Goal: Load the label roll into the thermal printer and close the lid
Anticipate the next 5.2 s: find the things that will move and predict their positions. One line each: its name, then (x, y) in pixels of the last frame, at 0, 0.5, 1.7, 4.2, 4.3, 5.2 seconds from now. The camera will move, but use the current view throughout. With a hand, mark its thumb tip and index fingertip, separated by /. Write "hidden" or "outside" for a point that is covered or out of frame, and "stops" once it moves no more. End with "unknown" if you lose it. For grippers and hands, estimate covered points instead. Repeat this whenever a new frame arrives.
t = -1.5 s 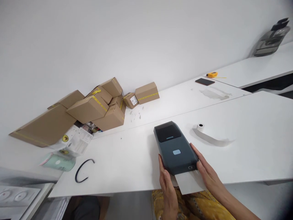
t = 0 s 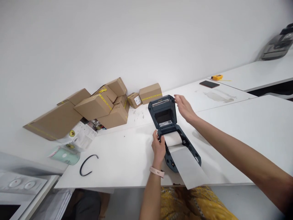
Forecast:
wide white label roll: (173, 139) (173, 139) (170, 139) (191, 131) stops
small narrow white paper roll: (203, 128) (203, 128) (203, 128) (211, 140) (210, 172) (173, 138)
right hand: (176, 97)/(172, 99) (173, 131)/(169, 126) (172, 144)/(165, 135) (214, 147)/(211, 146) (217, 178)/(208, 174) (170, 138)/(173, 140)

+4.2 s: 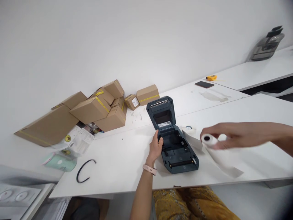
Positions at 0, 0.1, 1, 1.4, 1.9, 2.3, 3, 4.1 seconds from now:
small narrow white paper roll: (209, 140) (209, 173) (171, 139) (171, 139) (171, 140) (171, 142) (172, 141) (174, 145)
left hand: (162, 137)/(158, 130) (161, 137)/(158, 130) (164, 137)/(159, 130) (165, 137)/(159, 130) (164, 137)/(159, 131) (172, 161)/(173, 150) (162, 153)/(168, 147) (171, 135)/(172, 131)
right hand: (212, 147)/(209, 146) (216, 179)/(207, 175) (168, 139)/(172, 141) unknown

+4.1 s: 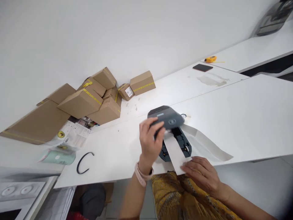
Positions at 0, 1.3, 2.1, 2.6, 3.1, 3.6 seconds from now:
dark teal thermal printer with hinged lid: (168, 128) (169, 136) stops
left hand: (163, 127)/(164, 122) (163, 146)/(152, 136) (151, 154)/(155, 148) (176, 165)/(186, 173) (187, 169)/(190, 178) (146, 160)/(152, 164)
right hand: (190, 171)/(181, 168) (182, 138)/(181, 131) (182, 148)/(175, 139) (187, 149)/(177, 142) (187, 148)/(178, 143) (175, 151)/(169, 143)

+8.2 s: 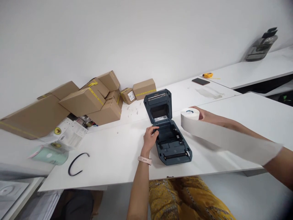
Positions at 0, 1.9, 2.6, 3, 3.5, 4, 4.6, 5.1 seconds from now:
dark teal thermal printer with hinged lid: (166, 128) (166, 128) (168, 129) (171, 136) (170, 139) stops
left hand: (158, 131)/(158, 126) (158, 134)/(158, 128) (168, 174)/(170, 184) unknown

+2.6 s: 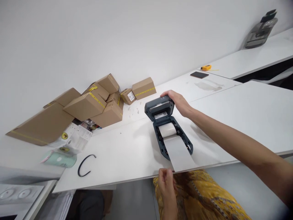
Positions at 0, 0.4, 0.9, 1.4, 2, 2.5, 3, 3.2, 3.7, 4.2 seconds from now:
dark teal thermal printer with hinged lid: (167, 125) (170, 132) (170, 134) stops
right hand: (167, 91)/(160, 98) (180, 133)/(172, 132) (182, 141)/(178, 131) (184, 142)/(184, 131) (184, 141)/(183, 132) (202, 136)/(187, 133) (193, 141)/(185, 136) (194, 139)/(189, 134) (179, 148)/(172, 141) (176, 146)/(171, 140)

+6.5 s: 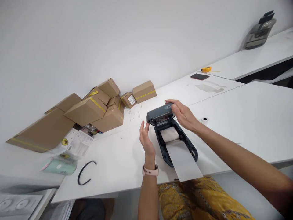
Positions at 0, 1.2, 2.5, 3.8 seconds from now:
wide white label roll: (169, 134) (167, 134) (187, 124) hidden
small narrow white paper roll: (205, 121) (205, 121) hidden (168, 136)
left hand: (142, 129)/(142, 122) (159, 132)/(150, 125) stops
right hand: (172, 104)/(164, 101) (171, 140)/(160, 131) (192, 129)/(183, 120) (170, 141)/(170, 138)

